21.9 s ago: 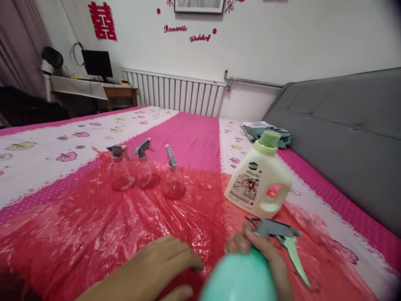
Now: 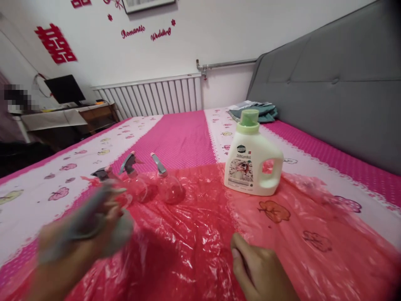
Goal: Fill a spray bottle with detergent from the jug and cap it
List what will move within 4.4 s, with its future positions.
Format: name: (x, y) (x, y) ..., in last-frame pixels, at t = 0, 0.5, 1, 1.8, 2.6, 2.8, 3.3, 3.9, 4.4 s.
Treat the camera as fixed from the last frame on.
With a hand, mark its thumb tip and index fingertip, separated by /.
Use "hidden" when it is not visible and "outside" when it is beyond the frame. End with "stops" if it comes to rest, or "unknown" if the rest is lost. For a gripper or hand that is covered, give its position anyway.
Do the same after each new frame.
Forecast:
teal spray bottle with grey trigger head: hidden hidden hidden (199, 181) (204, 176) stops
clear pink spray bottle: (169, 186) (169, 186) (169, 186) (169, 186) (169, 186) (169, 186) (169, 186) (172, 186) (190, 269)
right hand: (232, 250)/(234, 263) (233, 244)/(236, 258) outside/(202, 229) (201, 285)/(219, 214) (206, 286)/(214, 217) (210, 272)/(213, 218) (214, 258)/(205, 239) (211, 265)/(201, 244) (218, 276)/(217, 225)

